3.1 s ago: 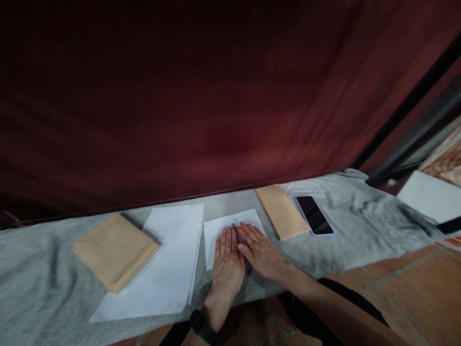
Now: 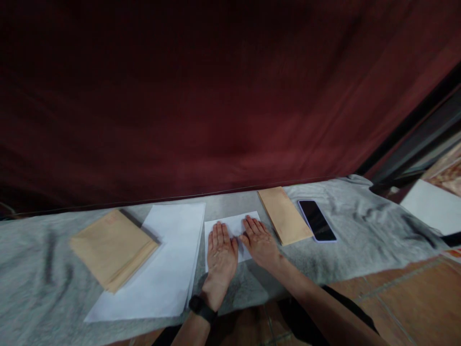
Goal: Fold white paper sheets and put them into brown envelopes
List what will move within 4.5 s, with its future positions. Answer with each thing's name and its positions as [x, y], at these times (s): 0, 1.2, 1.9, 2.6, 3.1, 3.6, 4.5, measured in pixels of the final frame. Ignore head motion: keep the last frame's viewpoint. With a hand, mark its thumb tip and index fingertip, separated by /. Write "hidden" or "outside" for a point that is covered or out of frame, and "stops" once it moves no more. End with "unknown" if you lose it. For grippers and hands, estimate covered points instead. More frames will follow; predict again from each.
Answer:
left hand: [231, 241]/[223, 227] [231, 242]/[221, 227] [231, 242]/[224, 226] [236, 236]/[232, 222] [230, 237]/[224, 222] [226, 242]/[217, 227] [236, 260]/[232, 238]
right hand: [242, 236]/[244, 221] [247, 233]/[250, 218] [239, 238]/[235, 225] [242, 235]/[237, 223] [246, 233]/[247, 219] [252, 235]/[253, 220] [248, 250]/[247, 232]

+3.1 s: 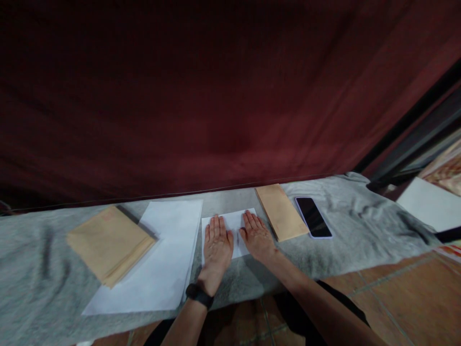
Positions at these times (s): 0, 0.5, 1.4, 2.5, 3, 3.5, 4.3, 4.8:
left hand: [227, 234]/[221, 219] [223, 238]/[214, 224] [232, 255]/[229, 235] [219, 257]/[214, 239] [231, 258]/[230, 236] [230, 258]/[225, 238] [231, 238]/[230, 222] [225, 233]/[222, 219]
right hand: [242, 229]/[244, 215] [248, 231]/[250, 217] [244, 246]/[244, 229] [257, 243]/[255, 227] [246, 248]/[241, 230] [245, 251]/[247, 231] [236, 233]/[233, 221] [235, 228]/[237, 215]

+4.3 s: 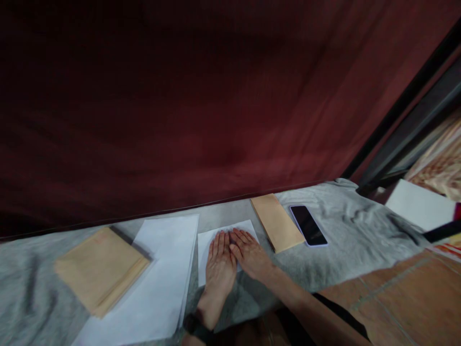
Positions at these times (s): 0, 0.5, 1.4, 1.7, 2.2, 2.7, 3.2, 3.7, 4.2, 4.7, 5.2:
folded white paper sheet: [228, 251] [228, 250] [230, 249] [231, 249] [234, 245] [232, 253] [235, 254] [235, 260] [231, 249] [228, 246] [228, 244]
left hand: [228, 253]/[227, 236] [222, 248]/[218, 233] [221, 252]/[214, 237] [223, 252]/[216, 237] [236, 269]/[240, 247] [228, 278]/[238, 262] [221, 284]/[234, 268] [213, 294]/[229, 272] [216, 269]/[217, 266] [212, 267]/[208, 253] [212, 264]/[205, 250]
right hand: [233, 247]/[230, 235] [233, 242]/[233, 228] [251, 237]/[251, 231] [249, 239]/[248, 240] [253, 246]/[251, 242] [258, 243]/[257, 242] [267, 235]/[260, 235] [257, 258]/[251, 252] [253, 248]/[252, 251] [250, 244]/[254, 246] [249, 245]/[253, 243]

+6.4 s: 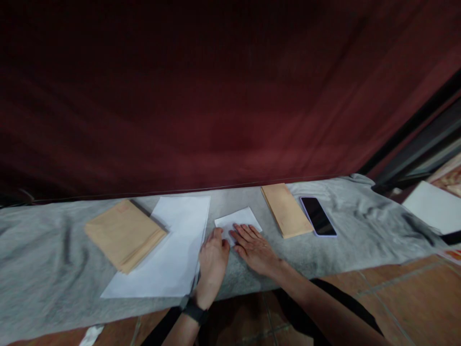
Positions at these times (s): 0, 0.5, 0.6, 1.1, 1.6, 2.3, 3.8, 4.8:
folded white paper sheet: [238, 228] [238, 228] [237, 228] [237, 227] [238, 227] [238, 227] [237, 229] [224, 218]
left hand: [223, 239]/[223, 230] [240, 245]/[231, 228] [236, 245]/[227, 228] [228, 245]/[221, 229] [227, 245]/[222, 229] [234, 240]/[233, 223] [225, 240]/[223, 225] [223, 222]/[230, 218]
right hand: [235, 249]/[230, 234] [243, 242]/[237, 227] [246, 239]/[242, 225] [254, 235]/[254, 219] [239, 245]/[235, 230] [235, 231]/[230, 221] [256, 224]/[254, 219] [255, 216]/[253, 214]

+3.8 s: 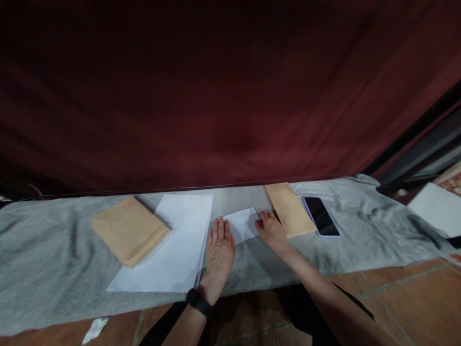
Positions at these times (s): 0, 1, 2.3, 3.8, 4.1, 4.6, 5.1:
folded white paper sheet: [240, 227] [227, 216] [239, 233] stops
left hand: [228, 238]/[226, 223] [226, 220]/[233, 216] [223, 240]/[224, 228] [244, 243]/[240, 224] [242, 244]/[239, 225] [239, 243]/[236, 225] [232, 241]/[225, 224]
right hand: [259, 222]/[256, 217] [258, 215]/[255, 213] [243, 240]/[238, 226] [260, 235]/[258, 219] [246, 237]/[240, 224] [240, 234]/[238, 221] [246, 233]/[247, 217]

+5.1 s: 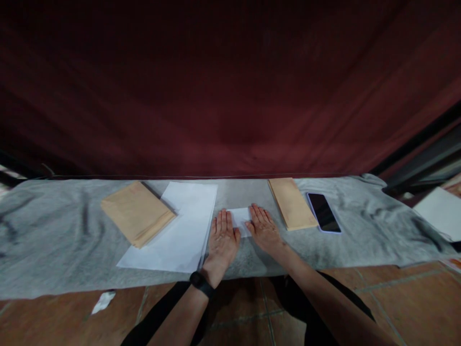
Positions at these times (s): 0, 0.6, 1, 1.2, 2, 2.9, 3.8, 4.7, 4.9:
left hand: [234, 231]/[228, 214] [237, 230]/[234, 213] [250, 232]/[248, 215] [248, 233]/[244, 216] [247, 234]/[245, 217] [237, 236]/[233, 218] [245, 242]/[245, 223] [241, 251]/[238, 229] [237, 251]/[232, 229]
right hand: [248, 224]/[250, 208] [254, 226]/[259, 210] [256, 226]/[258, 209] [258, 226]/[259, 210] [251, 232]/[249, 217] [257, 232]/[257, 214] [255, 230]/[252, 214] [253, 248]/[255, 227] [257, 247]/[259, 226]

